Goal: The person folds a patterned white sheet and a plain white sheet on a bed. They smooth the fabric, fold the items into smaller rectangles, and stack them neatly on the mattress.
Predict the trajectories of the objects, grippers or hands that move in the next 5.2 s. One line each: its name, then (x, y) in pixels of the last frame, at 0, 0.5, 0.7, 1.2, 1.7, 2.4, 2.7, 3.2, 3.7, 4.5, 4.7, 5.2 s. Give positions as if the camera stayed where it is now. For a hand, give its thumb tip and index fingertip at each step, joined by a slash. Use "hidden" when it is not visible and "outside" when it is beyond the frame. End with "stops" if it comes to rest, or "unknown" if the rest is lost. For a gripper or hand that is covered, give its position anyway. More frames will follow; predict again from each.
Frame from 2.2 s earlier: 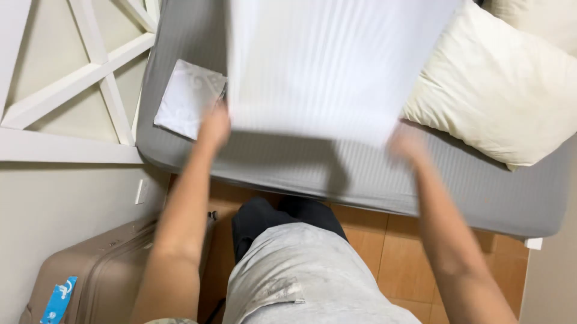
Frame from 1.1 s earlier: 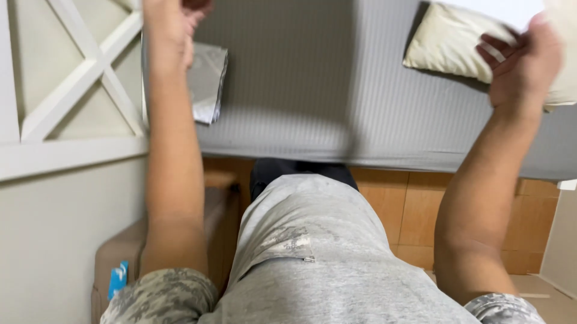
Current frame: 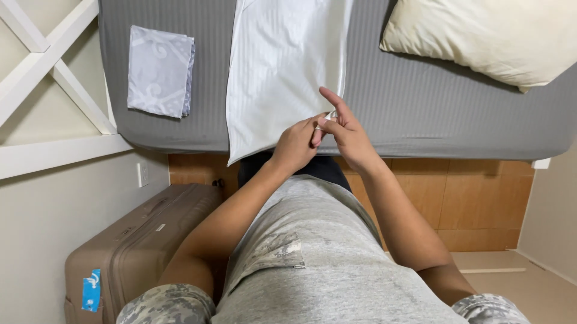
plain white striped sheet: (287, 63) (251, 66) (232, 70) (233, 70) (264, 53) (310, 39) (316, 23) (384, 52) (426, 67) (385, 25) (375, 25) (354, 20)
left hand: (321, 144)/(327, 115) (207, 188)/(218, 188) (172, 207)/(186, 202) (113, 200)/(117, 196) (50, 53)/(58, 47) outside outside outside (410, 57)/(409, 52) outside outside outside
right hand: (325, 120)/(323, 91) (339, 66)/(339, 67) (328, 57)/(333, 54) outside outside outside outside outside (524, 45)/(537, 32) (375, 88)/(383, 89) (344, 113)/(360, 107) (417, 16)/(353, 14)

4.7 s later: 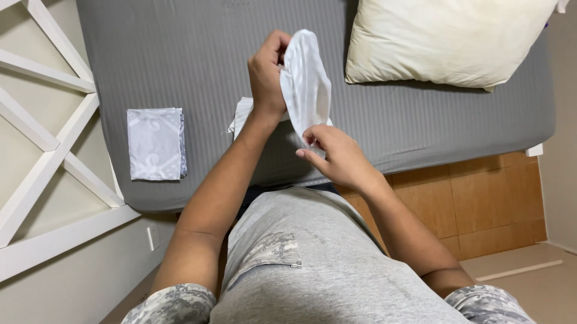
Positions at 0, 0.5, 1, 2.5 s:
plain white striped sheet: (305, 88) (287, 89) (277, 84) (308, 51)
left hand: (305, 48)/(295, 49) (307, 59)/(287, 55) (259, 49)/(246, 46) (162, 29)/outside
right hand: (301, 155)/(314, 147) (332, 78)/(290, 81) (323, 67)/(319, 60) (455, 25)/(470, 10)

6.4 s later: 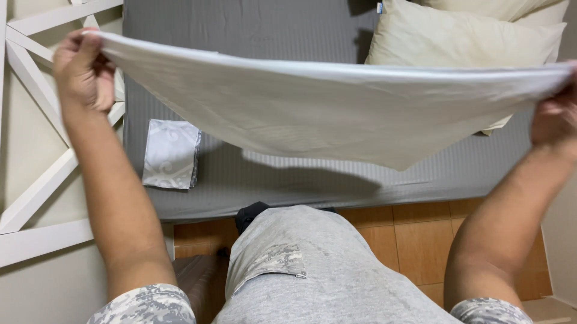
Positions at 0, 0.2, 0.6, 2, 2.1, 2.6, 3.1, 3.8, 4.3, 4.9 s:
plain white striped sheet: (320, 108) (320, 97) (303, 134) (272, 125) (247, 120) (181, 94) (184, 126) (169, 96) (218, 99) (261, 56)
left hand: (93, 35)/(92, 34) (160, 27)/(157, 30) (297, 100)/(294, 97) (224, 85)/(221, 78) (162, 78)/(158, 71) (137, 79)/(136, 76) (56, 75)/(58, 73) (15, 46)/(10, 40) (80, 52)/(87, 43) outside

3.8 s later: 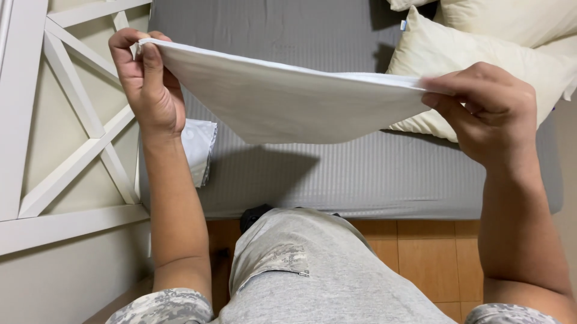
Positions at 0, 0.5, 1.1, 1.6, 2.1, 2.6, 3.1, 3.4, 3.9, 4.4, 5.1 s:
plain white striped sheet: (288, 101) (329, 106) (328, 68) (341, 68) (324, 116) (313, 126) (315, 113) (316, 110) (316, 111) (316, 116) (318, 117)
left hand: (151, 45)/(144, 39) (202, 55)/(214, 47) outside/(242, 8) (272, 100)/(273, 94) (285, 168)/(285, 166) (278, 160)/(276, 161) (298, 102)/(297, 96) (299, 106)/(303, 89) (291, 95)/(296, 104) (292, 85)/(291, 86) (291, 81)/(294, 82)
right hand: (425, 99)/(429, 79) (465, 92)/(469, 74) (436, 29)/(435, 31) (406, 118)/(403, 116) (360, 172)/(362, 172) (297, 90)/(303, 95) (317, 89)/(311, 88) (325, 91)/(315, 90) (329, 83)/(320, 85) (332, 91)/(332, 93) (354, 97)/(360, 98)

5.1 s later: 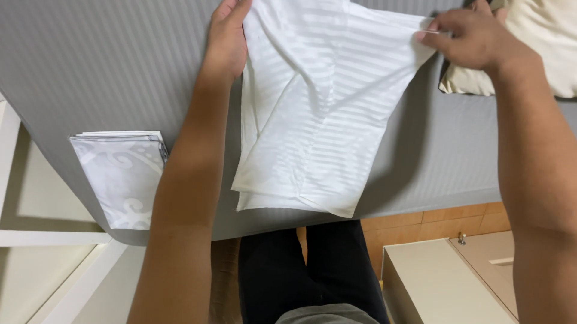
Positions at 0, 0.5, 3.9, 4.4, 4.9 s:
plain white striped sheet: (320, 99) (316, 99) (306, 132) (319, 142) (316, 146)
left hand: outside (244, 3)/(241, 11) (240, 204)/(238, 205) (312, 224)/(317, 226) (297, 222)/(300, 225)

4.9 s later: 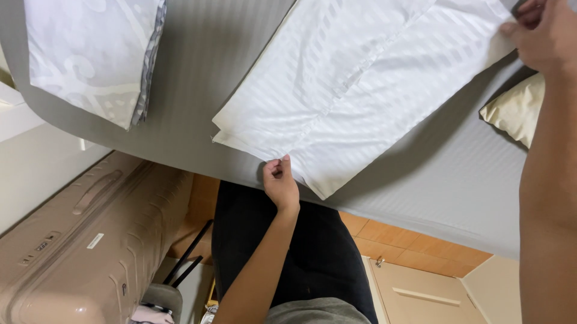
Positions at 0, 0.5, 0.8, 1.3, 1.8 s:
plain white striped sheet: (347, 81) (365, 96) (347, 111) (348, 124) (350, 123)
left hand: (286, 157)/(285, 164) (249, 142)/(257, 148) (249, 125)/(250, 130) (238, 130)/(240, 130) (248, 137)/(244, 139)
right hand: (509, 27)/(523, 23) (327, 206)/(340, 195) (346, 208)/(351, 207) (357, 204)/(360, 205) (355, 204)/(357, 205)

